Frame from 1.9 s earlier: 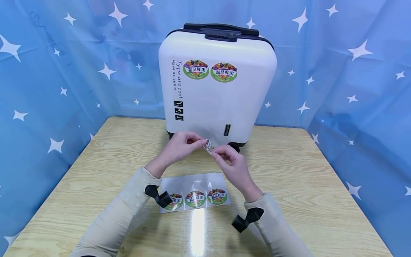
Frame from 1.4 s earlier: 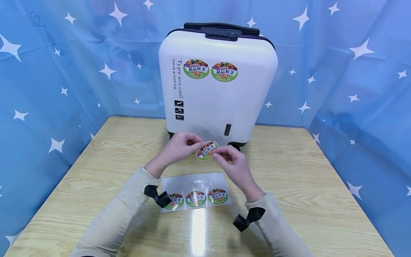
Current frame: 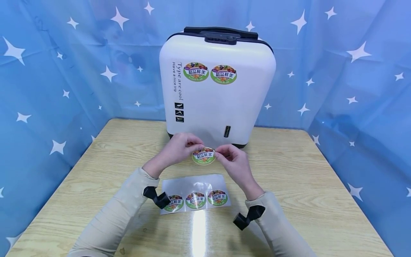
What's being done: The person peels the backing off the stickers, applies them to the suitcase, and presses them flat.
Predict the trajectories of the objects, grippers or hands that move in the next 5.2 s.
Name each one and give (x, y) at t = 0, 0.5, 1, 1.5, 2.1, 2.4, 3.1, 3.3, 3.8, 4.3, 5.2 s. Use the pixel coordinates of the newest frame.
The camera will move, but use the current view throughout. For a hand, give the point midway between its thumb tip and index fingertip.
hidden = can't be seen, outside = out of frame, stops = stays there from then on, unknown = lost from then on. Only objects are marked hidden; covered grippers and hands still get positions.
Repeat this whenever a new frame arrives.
oval fruit sticker: (204, 156) (202, 149) (205, 140) (204, 136) (200, 124) (198, 119) (196, 109) (196, 105) (195, 99) (195, 95) (194, 92)
left hand: (208, 148) (204, 143) (200, 139) (199, 136) (195, 123) (194, 118) (190, 107) (190, 104) (190, 97) (189, 94) (190, 89)
right hand: (220, 153) (217, 150) (221, 143) (220, 137) (218, 126) (216, 121) (212, 110) (212, 107) (211, 100) (210, 96) (209, 92)

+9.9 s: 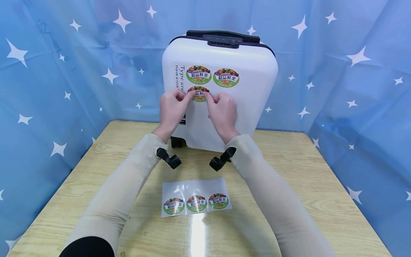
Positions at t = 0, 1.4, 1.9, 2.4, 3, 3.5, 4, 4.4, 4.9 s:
left hand: (196, 96) (198, 107) (198, 111) (198, 118) (203, 131) (204, 146) (206, 161) (199, 174) (183, 188)
right hand: (210, 101) (208, 110) (209, 117) (212, 123) (215, 131) (218, 142) (215, 157) (212, 168) (209, 182)

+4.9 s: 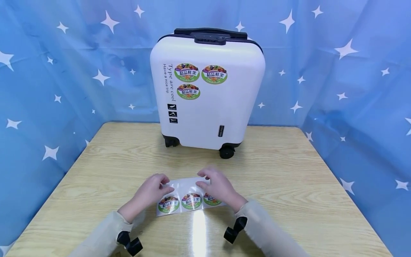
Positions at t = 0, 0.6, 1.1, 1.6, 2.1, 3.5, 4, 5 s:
oval fruit sticker: (168, 204) (168, 204) (168, 204) (170, 199) (173, 195) (188, 174) (193, 173) (197, 168)
glossy white sticker backing sheet: (190, 195) (190, 195) (189, 194) (191, 192) (192, 189) (203, 177) (207, 179) (206, 175)
left hand: (177, 186) (165, 191) (169, 193) (170, 184) (170, 182) (186, 163) (190, 163) (191, 163)
right hand: (202, 179) (200, 192) (201, 198) (201, 195) (201, 193) (202, 167) (192, 171) (196, 167)

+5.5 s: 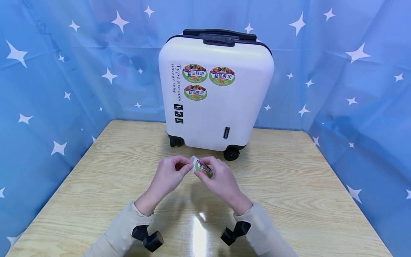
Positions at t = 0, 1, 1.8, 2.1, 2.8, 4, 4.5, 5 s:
oval fruit sticker: (203, 168) (204, 171) (205, 172) (206, 173) (207, 169) (209, 164) (213, 161) (214, 161)
left hand: (197, 166) (200, 166) (200, 168) (199, 169) (196, 171) (184, 175) (179, 181) (185, 174)
right hand: (203, 168) (201, 169) (202, 172) (203, 173) (207, 169) (222, 162) (226, 159) (226, 158)

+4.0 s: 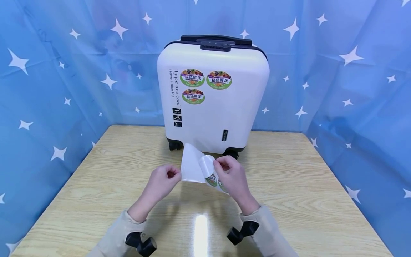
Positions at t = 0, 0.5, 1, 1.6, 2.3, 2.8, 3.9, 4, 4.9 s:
oval fruit sticker: (207, 166) (212, 163) (212, 163) (206, 166) (203, 171) (201, 171) (199, 165) stops
glossy white sticker backing sheet: (207, 170) (206, 178) (207, 184) stops
left hand: (183, 177) (178, 184) (184, 176) (200, 167) (201, 166) (203, 166) (196, 163) stops
right hand: (220, 164) (224, 161) (224, 160) (219, 163) (213, 167) (205, 174) (212, 168) (214, 167) (217, 164)

